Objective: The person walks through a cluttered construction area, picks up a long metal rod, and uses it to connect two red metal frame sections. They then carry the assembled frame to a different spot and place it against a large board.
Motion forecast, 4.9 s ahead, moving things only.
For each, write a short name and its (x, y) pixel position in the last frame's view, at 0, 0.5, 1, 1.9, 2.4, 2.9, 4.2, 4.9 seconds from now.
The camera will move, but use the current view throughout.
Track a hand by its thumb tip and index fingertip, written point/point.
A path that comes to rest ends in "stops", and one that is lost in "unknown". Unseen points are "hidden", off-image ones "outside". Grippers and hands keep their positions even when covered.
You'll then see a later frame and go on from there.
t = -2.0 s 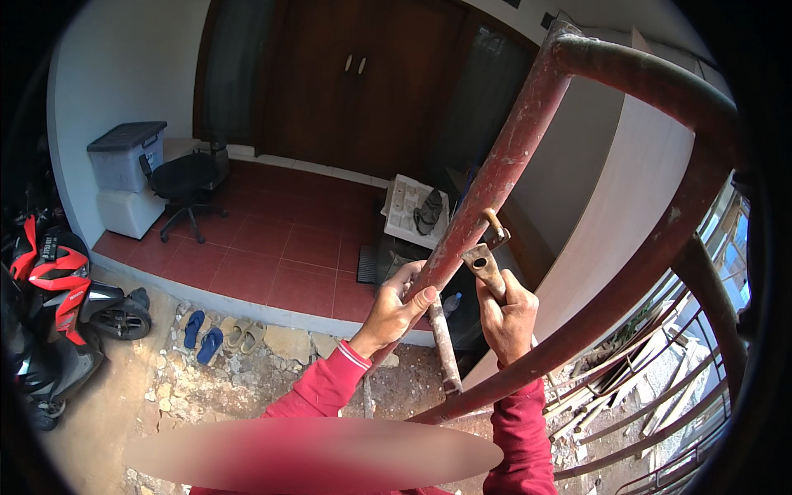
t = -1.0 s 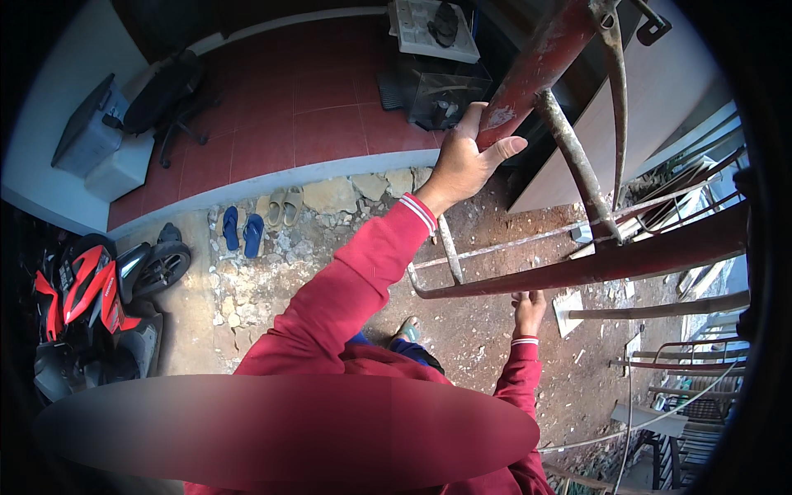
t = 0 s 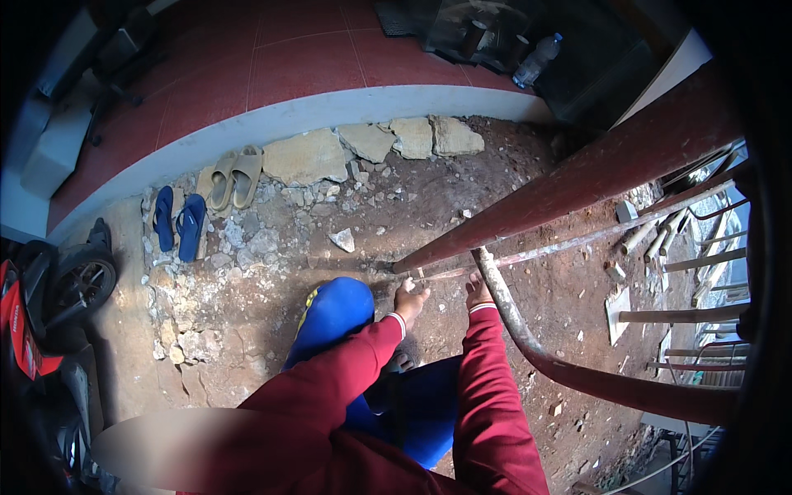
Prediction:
red metal scaffold frame: (582, 179) (582, 179) (582, 179) (582, 179) (573, 206) (580, 183) (694, 71) (684, 142)
long paint-spattered metal brace rod: (594, 235) (594, 235) (587, 234) (590, 239) (603, 241) (621, 257) (599, 243) (581, 250)
left hand: (426, 290)/(414, 281) (429, 286)/(431, 289) (428, 288)/(425, 284) (419, 283)/(408, 283) (474, 257)/(458, 234) (465, 248)/(460, 236) (448, 239)/(439, 238) (429, 241)/(422, 240)
right hand: (493, 259)/(479, 266) (496, 248)/(483, 257) (492, 245)/(484, 256) (495, 253)/(483, 260) (493, 254)/(483, 259) (486, 291)/(475, 301) (470, 278)/(459, 284) (475, 282)/(470, 287)

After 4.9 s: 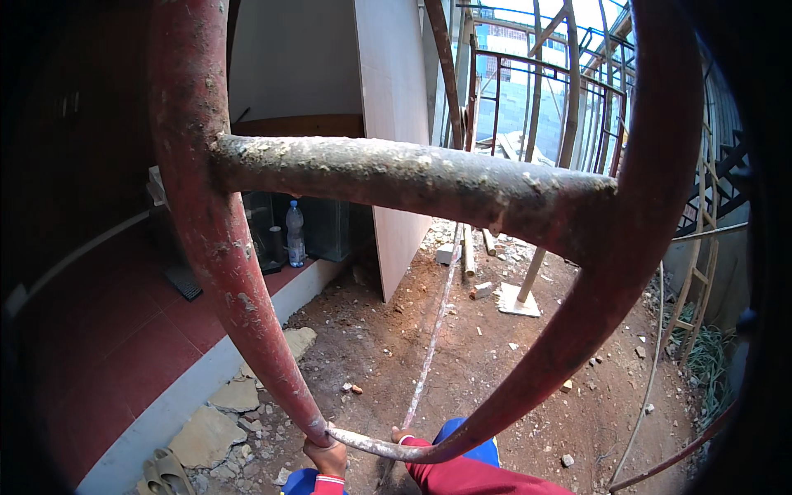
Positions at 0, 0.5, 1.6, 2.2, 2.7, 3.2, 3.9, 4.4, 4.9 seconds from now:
red metal scaffold frame: (408, 177) (455, 241) (644, 21) hidden hidden hidden hidden hidden hidden
long paint-spattered metal brace rod: (439, 316) (454, 206) stops
left hand: (332, 428)/(328, 432) (348, 421)/(343, 416) outside outside unknown

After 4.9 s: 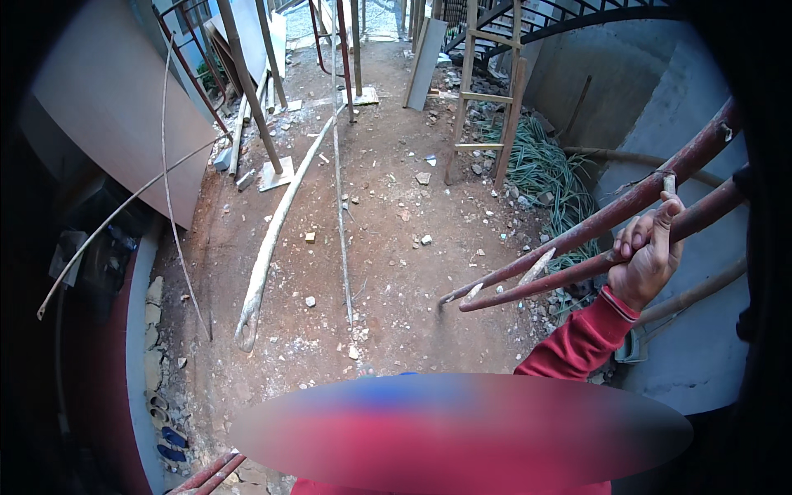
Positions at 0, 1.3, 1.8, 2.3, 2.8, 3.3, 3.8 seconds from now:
red metal scaffold frame: (600, 223) (473, 27) (447, 4) outside outside outside outside
left hand: outside (384, 449)/(385, 459) (452, 263)/(455, 266) (418, 162)/(421, 168) (372, 93)/(372, 102) (375, 70)/(373, 73) (369, 54)/(369, 56)
right hand: (675, 210)/(662, 194) (497, 3)/(491, 6) outside outside outside outside outside

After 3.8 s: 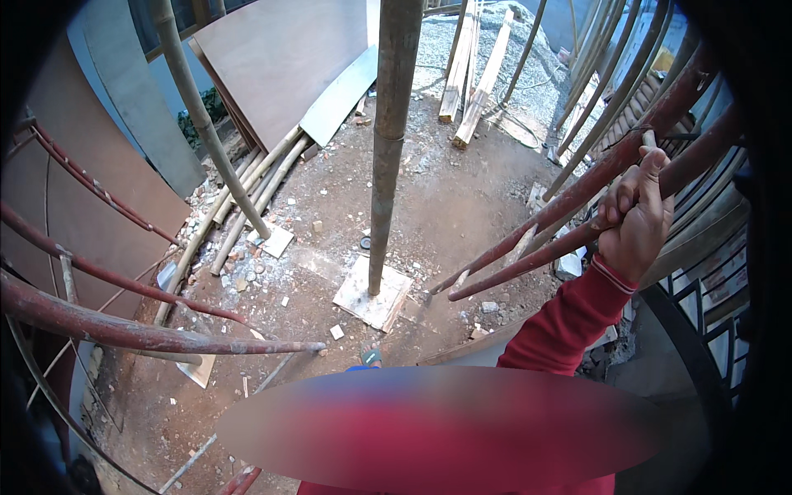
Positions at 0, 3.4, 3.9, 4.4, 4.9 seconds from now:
red metal scaffold frame: (582, 192) hidden (565, 37) (555, 61) (566, 63)
left hand: outside (502, 133)/(524, 147) (449, 221)/(441, 238) (448, 182)/(442, 199) (418, 143)/(412, 154)

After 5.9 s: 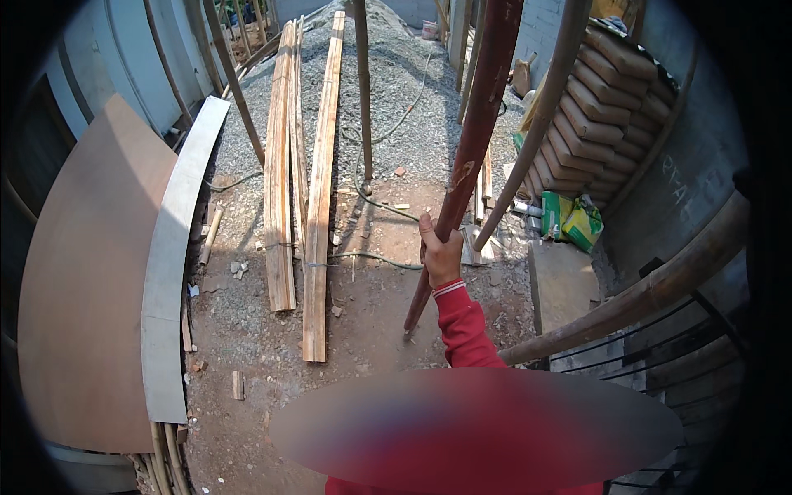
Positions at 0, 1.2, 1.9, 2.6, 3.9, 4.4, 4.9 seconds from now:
red metal scaffold frame: (468, 167) (415, 225) (373, 268) (127, 293) (129, 141) (146, 112) (152, 99)
left hand: outside outside outside outside (113, 415)/(115, 417) (110, 327)/(112, 325) (110, 271)/(112, 269)
right hand: (424, 217)/(427, 245) (371, 285)/(382, 305) (365, 284)/(374, 307) (124, 193)/(145, 234) (129, 108)/(133, 118) (160, 80)/(164, 87) (165, 75)/(169, 81)

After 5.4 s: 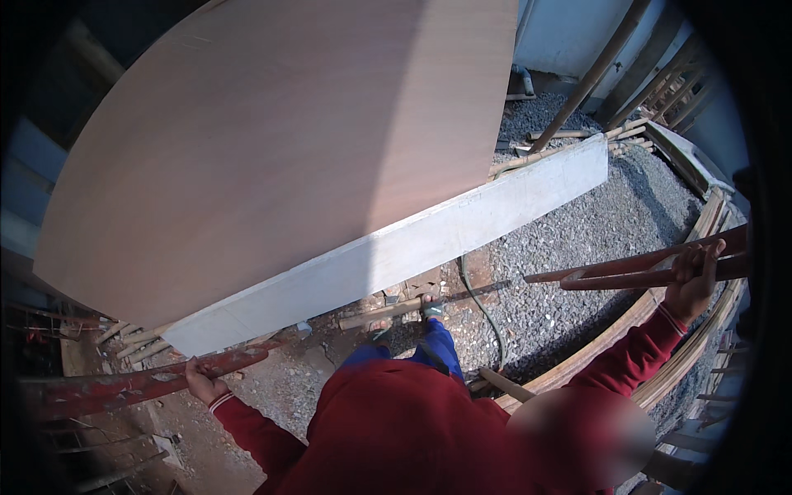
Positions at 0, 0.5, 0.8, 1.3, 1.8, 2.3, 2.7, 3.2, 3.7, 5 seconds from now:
red metal scaffold frame: (637, 270) (184, 368) (221, 319) (672, 99) outside outside outside outside (139, 64) hidden
left hand: (191, 358)/(193, 363) (241, 339)/(242, 347) (259, 325)/(260, 334) (256, 276)/(254, 280) (267, 238)/(262, 237) (264, 247)/(259, 244) (273, 255)/(258, 253) (383, 380)/(377, 378) (379, 391)/(381, 391) (353, 466)/(357, 464)

